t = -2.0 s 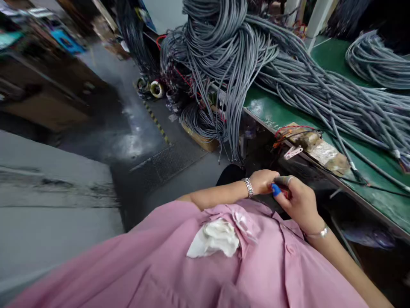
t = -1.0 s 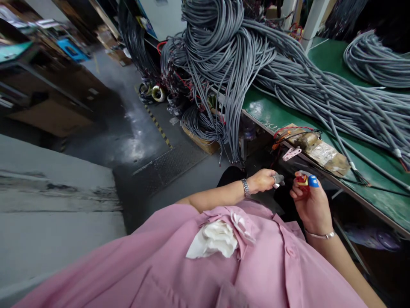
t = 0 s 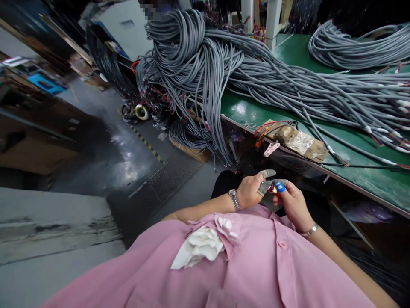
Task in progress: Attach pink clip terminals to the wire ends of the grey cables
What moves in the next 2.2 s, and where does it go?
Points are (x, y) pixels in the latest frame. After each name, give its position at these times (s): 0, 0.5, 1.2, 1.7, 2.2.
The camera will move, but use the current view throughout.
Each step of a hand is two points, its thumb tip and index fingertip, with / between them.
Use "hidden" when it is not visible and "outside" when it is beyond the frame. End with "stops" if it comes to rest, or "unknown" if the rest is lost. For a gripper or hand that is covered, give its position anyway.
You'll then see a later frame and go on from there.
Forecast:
left hand: (269, 186)/(273, 173) (271, 184)/(271, 175) (268, 188)/(267, 188) (266, 189)/(266, 189) (274, 194)/(275, 185)
right hand: (277, 186)/(275, 185) (280, 184)/(277, 183) (274, 188)/(273, 192) (272, 190)/(271, 194) unknown

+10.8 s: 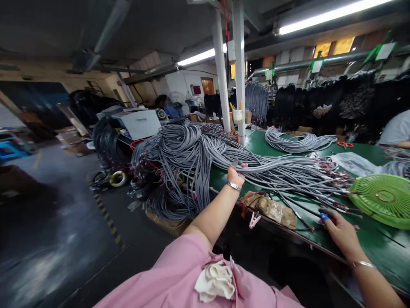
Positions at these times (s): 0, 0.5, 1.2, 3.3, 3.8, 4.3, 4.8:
bunch of grey cables: (243, 169) (250, 182) (243, 204) (237, 272) (230, 272) (225, 269) (226, 257)
left hand: (235, 158)/(239, 163) (240, 168)/(243, 173) (212, 182)/(217, 189) (253, 282)/(247, 267) (244, 306)/(243, 246) (242, 300)/(253, 259) (242, 271)/(238, 275)
right hand: (323, 219)/(322, 212) (318, 222)/(315, 223) (309, 191)/(298, 187) (274, 279)/(265, 249) (249, 269)/(240, 272) (230, 270)/(230, 248) (239, 254)/(237, 240)

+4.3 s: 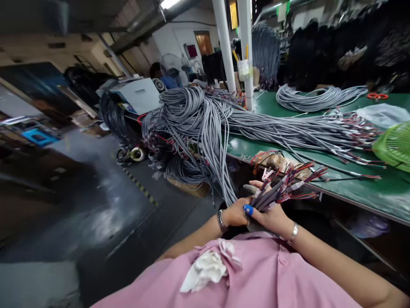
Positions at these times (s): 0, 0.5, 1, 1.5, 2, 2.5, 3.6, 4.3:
bunch of grey cables: (242, 209) (242, 200) (243, 200) (236, 198) (233, 192) (247, 195) (248, 197) (244, 190)
left hand: (258, 229)/(266, 203) (257, 209)/(253, 213) (257, 213)/(253, 212) (247, 198)/(249, 195) (246, 192)/(245, 196) (261, 197)/(258, 197) (262, 201)/(257, 202) (258, 192)/(255, 194)
right hand: (247, 208)/(245, 193) (254, 195)/(252, 186) (246, 200)/(243, 194) (251, 194)/(248, 186) (258, 207)/(254, 202) (255, 206)/(259, 203) (259, 195)/(263, 200) (258, 200)/(259, 204)

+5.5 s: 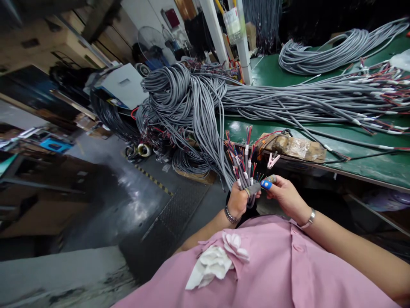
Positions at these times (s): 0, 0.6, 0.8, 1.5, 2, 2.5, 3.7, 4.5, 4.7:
bunch of grey cables: (246, 183) (248, 183) (249, 182) (250, 174) (255, 171) stops
left hand: (259, 184)/(256, 187) (262, 185)/(260, 188) (262, 185)/(260, 187) (264, 179)/(261, 180) (269, 175)/(266, 179) (267, 178)/(265, 181) (270, 174)/(267, 176) stops
right hand: (263, 184)/(265, 186) (263, 182)/(264, 185) (264, 183)/(266, 185) (285, 161)/(274, 169) (279, 154)/(270, 159) (284, 153)/(271, 161) (279, 152)/(269, 160) (276, 156)/(270, 162) (279, 153)/(270, 160)

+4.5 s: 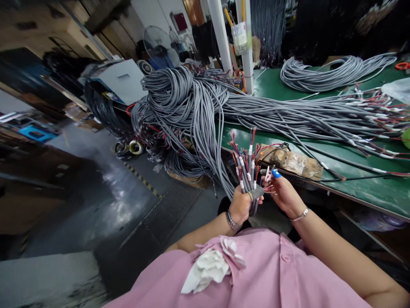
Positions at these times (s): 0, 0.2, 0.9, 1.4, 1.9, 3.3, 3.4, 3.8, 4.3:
bunch of grey cables: (249, 187) (250, 187) (247, 190) (248, 185) (248, 185) (249, 195) (249, 195) (247, 197) (242, 193)
left hand: (263, 189)/(260, 191) (264, 188)/(261, 190) (261, 192)/(258, 194) (261, 185)/(258, 186) (261, 186)/(259, 187) (263, 201)/(261, 202) (263, 200)/(261, 201) (262, 202)/(260, 205) (256, 195)/(255, 197)
right hand: (274, 171)/(267, 176) (277, 167)/(267, 174) (278, 167)/(269, 171) (276, 168)/(268, 174) (279, 168)/(267, 174) (269, 195)/(267, 199) (269, 197)/(268, 199) (262, 198)/(263, 200) (262, 197)/(263, 200)

